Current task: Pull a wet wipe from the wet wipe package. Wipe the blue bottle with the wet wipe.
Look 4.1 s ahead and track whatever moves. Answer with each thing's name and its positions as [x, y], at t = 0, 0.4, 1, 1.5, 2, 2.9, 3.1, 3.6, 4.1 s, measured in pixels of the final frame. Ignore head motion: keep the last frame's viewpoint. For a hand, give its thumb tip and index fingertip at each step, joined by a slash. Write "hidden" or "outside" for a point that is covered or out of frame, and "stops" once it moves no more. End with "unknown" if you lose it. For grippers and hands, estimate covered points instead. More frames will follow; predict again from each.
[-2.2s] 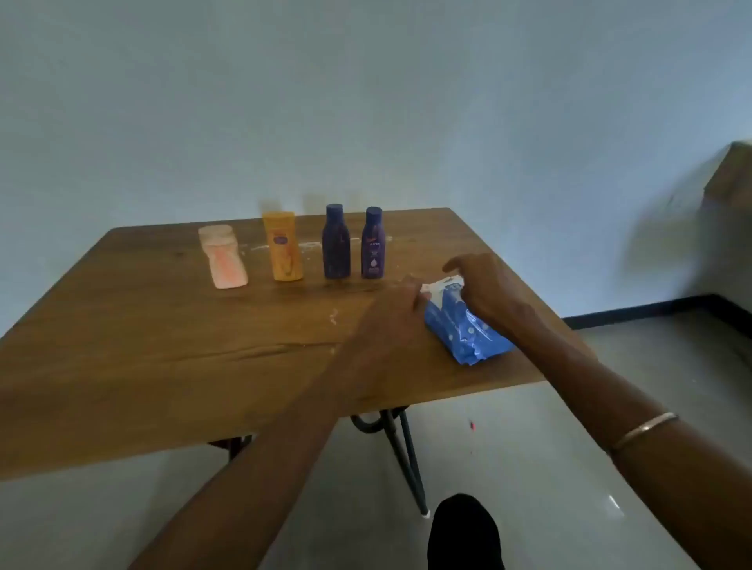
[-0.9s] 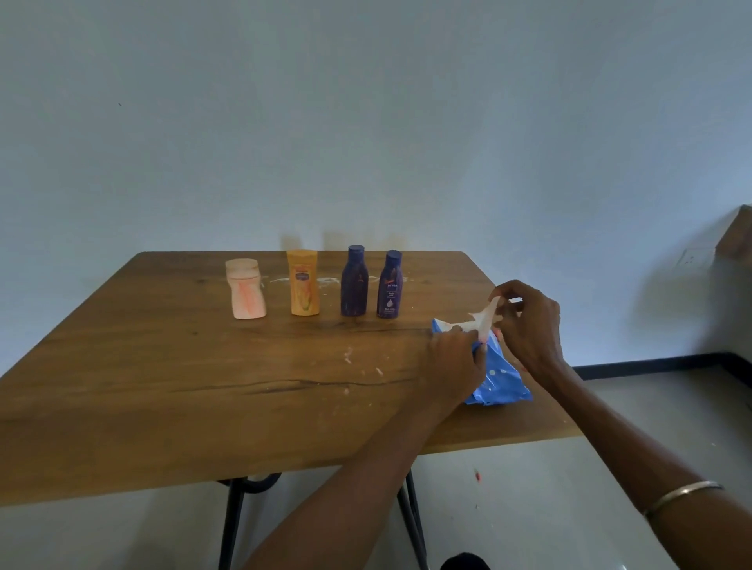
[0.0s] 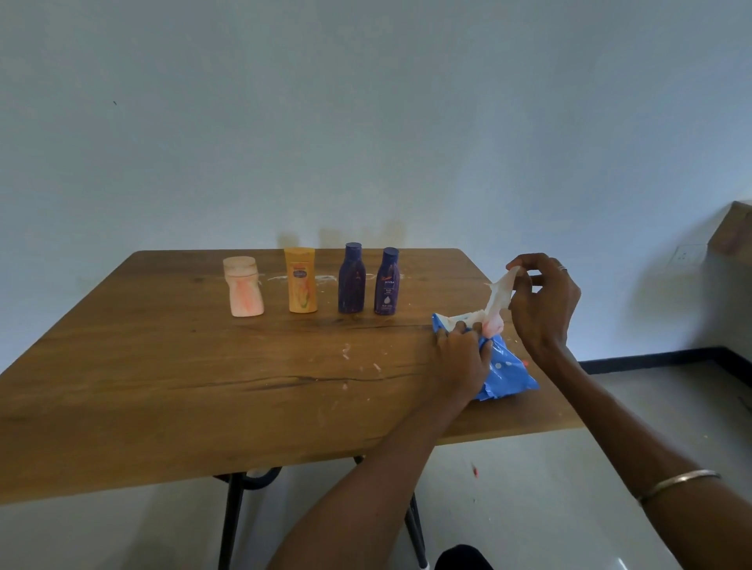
white wet wipe: [498, 301] [497, 300] [534, 240] [519, 254] [495, 278] [360, 311] [379, 306] [420, 259] [427, 262]
left hand: [495, 339]/[475, 328] [501, 333]/[484, 320] [493, 339]/[478, 322] [498, 343]/[483, 319] [433, 310]/[437, 297] [347, 311]/[351, 294] [356, 304]/[373, 295] [383, 257]/[389, 247] [389, 260]/[389, 249]
right hand: [522, 270]/[512, 264] [521, 280]/[508, 271] [577, 208]/[556, 192] [558, 217]/[538, 204] [523, 234]/[498, 228] [380, 298]/[368, 291] [382, 306]/[381, 291] [435, 252]/[430, 244] [439, 256]/[438, 250]

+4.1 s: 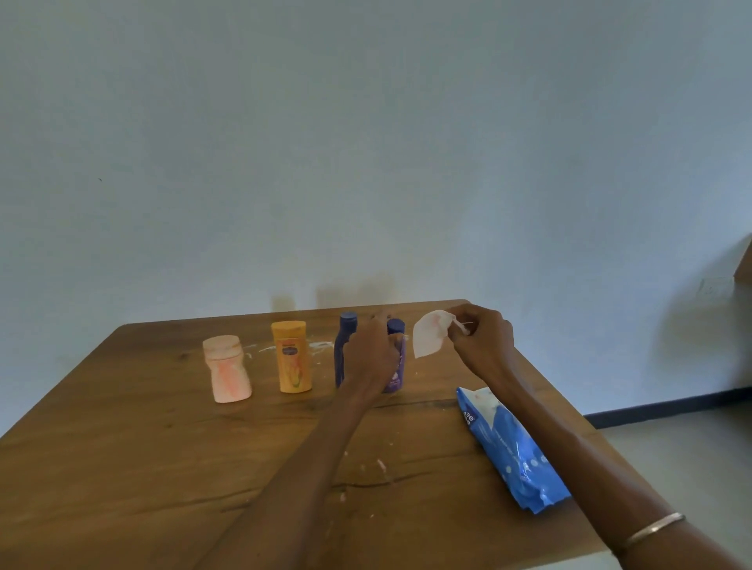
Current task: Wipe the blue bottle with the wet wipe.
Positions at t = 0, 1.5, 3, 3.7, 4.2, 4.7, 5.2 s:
white wet wipe: [432, 331] [349, 437] [343, 497] [334, 539] [325, 502] [330, 495] [323, 490]
small blue Nivea lotion bottle: [395, 356] [326, 448] [325, 469] [320, 470] [332, 470] [340, 494] [333, 498]
left hand: [390, 331]/[389, 316] [317, 374]/[329, 378] [314, 397]/[317, 400] [305, 406]/[307, 409] [320, 412]/[331, 415] [331, 418]/[339, 427] [324, 420]/[333, 431]
right hand: [446, 324]/[444, 317] [352, 443]/[348, 430] [340, 509]/[345, 479] [323, 559]/[324, 511] [317, 522]/[317, 490] [322, 512]/[323, 483] [318, 503]/[338, 472]

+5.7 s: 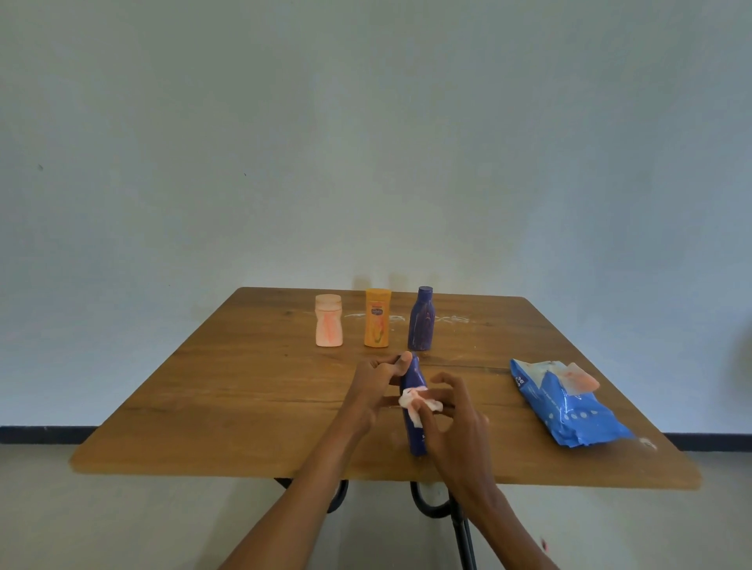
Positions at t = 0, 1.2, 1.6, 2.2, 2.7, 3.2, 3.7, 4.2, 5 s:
white wet wipe: [417, 402] [429, 393] [418, 405] [427, 359] [433, 382] [432, 369] [442, 407] [426, 453] [419, 389]
left hand: [411, 356]/[418, 363] [417, 356]/[425, 367] [417, 352]/[426, 362] [421, 359]/[434, 366] [414, 358]/[425, 362] [419, 361]/[428, 363] [421, 360]/[428, 361] [415, 357]/[421, 360] [419, 358]/[429, 362]
right hand: [409, 411]/[432, 381] [426, 409]/[432, 383] [411, 429]/[417, 396] [431, 359]/[432, 345] [433, 390]/[433, 381] [433, 370]/[436, 364] [435, 406]/[442, 402] [421, 464]/[420, 444] [414, 394]/[421, 375]

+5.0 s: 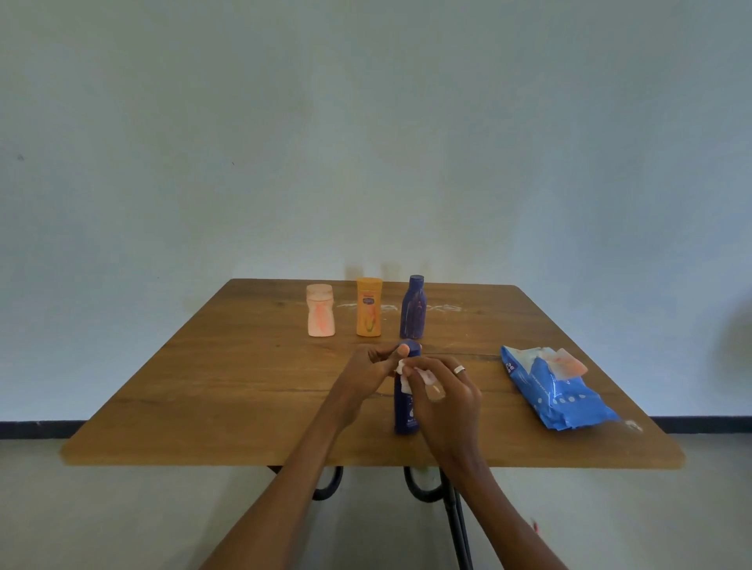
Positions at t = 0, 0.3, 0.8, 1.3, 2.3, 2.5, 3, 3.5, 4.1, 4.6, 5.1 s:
white wet wipe: [409, 376] [423, 354] [415, 345] [411, 399] [422, 387] [418, 414] [412, 414] [401, 400] [405, 362] [402, 364] [393, 360]
small blue Nivea lotion bottle: [407, 390] [411, 392] [406, 386] [402, 384] [401, 384] [398, 383] [389, 383] [384, 389] [397, 392] stops
left hand: [409, 346]/[420, 349] [411, 353]/[421, 352] [411, 358]/[418, 349] [404, 352]/[409, 346] [400, 354]/[419, 335] [392, 355]/[415, 340] [379, 341]/[388, 325] [378, 336]/[391, 335] [393, 341]/[411, 345] [392, 339]/[409, 348] [393, 354]/[407, 357]
right hand: [405, 381]/[411, 362] [428, 350]/[432, 339] [423, 351]/[419, 340] [412, 409]/[408, 395] [420, 389]/[423, 381] [414, 413]/[415, 408] [409, 412]/[409, 406] [404, 400]/[403, 390] [405, 365]/[406, 352] [403, 381]/[407, 356] [400, 369]/[392, 364]

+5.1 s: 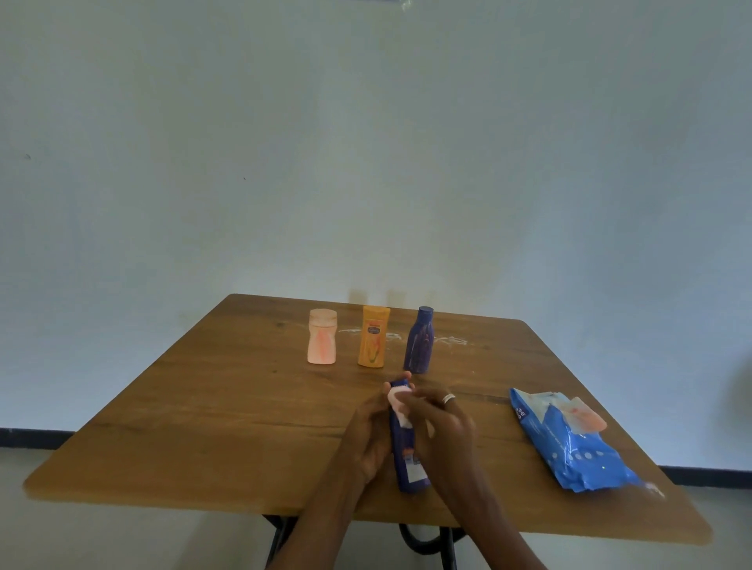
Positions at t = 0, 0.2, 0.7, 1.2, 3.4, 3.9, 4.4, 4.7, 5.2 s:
white wet wipe: [401, 402] [404, 398] [401, 390] [408, 423] hidden [409, 414] [417, 444] [413, 418] [406, 490]
right hand: [407, 413]/[399, 407] [404, 410]/[401, 395] [407, 394]/[401, 378] [417, 433]/[412, 417] unknown

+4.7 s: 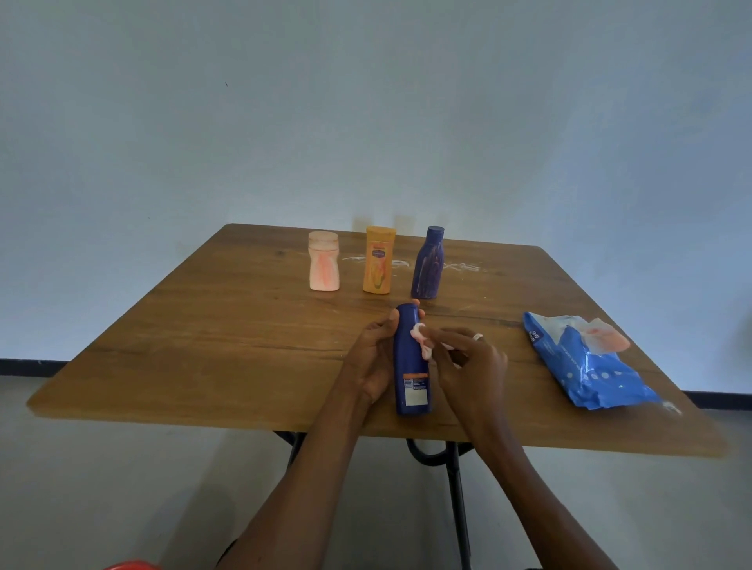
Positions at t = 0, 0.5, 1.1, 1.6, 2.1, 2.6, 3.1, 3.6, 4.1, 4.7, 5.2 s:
white wet wipe: [421, 338] [413, 408] [408, 395] [430, 340] [415, 310] [435, 354] [438, 372] [413, 408] [416, 377] [422, 342] [439, 337]
small blue Nivea lotion bottle: [411, 360] [411, 359] [412, 359] [415, 359] [414, 356] [415, 359] [414, 358] [411, 352] [414, 347] [426, 350] [437, 366]
left hand: [399, 316]/[424, 318] [401, 315]/[421, 316] [400, 318]/[422, 317] [405, 312]/[419, 316] [405, 317]/[419, 316] [406, 314]/[417, 309] [403, 311]/[411, 308] [398, 313]/[410, 309] [403, 316]/[410, 312] [425, 310]/[423, 299] [428, 328]/[432, 306]
right hand: [426, 345]/[426, 327] [415, 425]/[413, 399] [416, 407]/[405, 390] [432, 342]/[435, 329] [421, 308]/[418, 292] [442, 359]/[438, 350] [438, 373]/[437, 364] [411, 441]/[408, 403] [410, 410]/[421, 373] [413, 356]/[425, 336] [445, 345]/[452, 331]

